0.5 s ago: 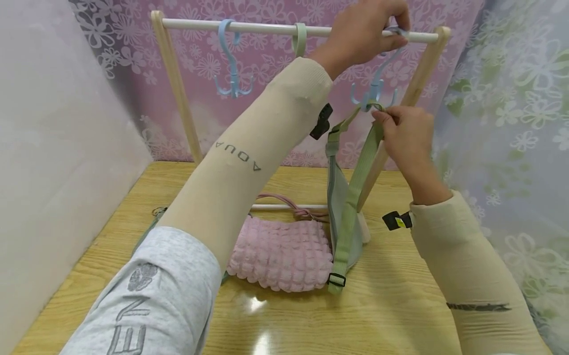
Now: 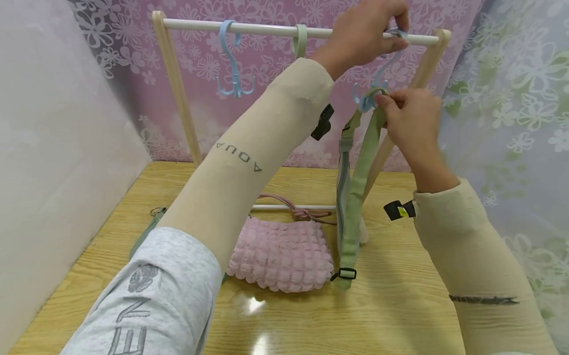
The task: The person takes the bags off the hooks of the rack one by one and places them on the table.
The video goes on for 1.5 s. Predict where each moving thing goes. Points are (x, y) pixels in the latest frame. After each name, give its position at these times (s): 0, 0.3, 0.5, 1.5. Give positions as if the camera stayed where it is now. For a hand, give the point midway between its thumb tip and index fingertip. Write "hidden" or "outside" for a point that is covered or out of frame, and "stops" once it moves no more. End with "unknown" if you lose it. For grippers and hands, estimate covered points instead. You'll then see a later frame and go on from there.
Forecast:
sage green crescent bag with light green strap: (345, 204) (343, 199) (342, 194) (332, 213)
right hand: (383, 97) (382, 89) (380, 83) (383, 96)

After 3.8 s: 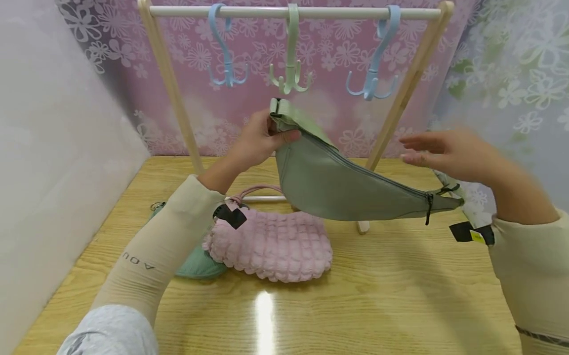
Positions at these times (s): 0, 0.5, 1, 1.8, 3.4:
sage green crescent bag with light green strap: (347, 187) (340, 174) (353, 171) (370, 189) (373, 229)
left hand: (305, 131) (287, 118) (283, 120) (294, 150) (321, 197)
right hand: (407, 150) (447, 159) (461, 149) (475, 143) unknown

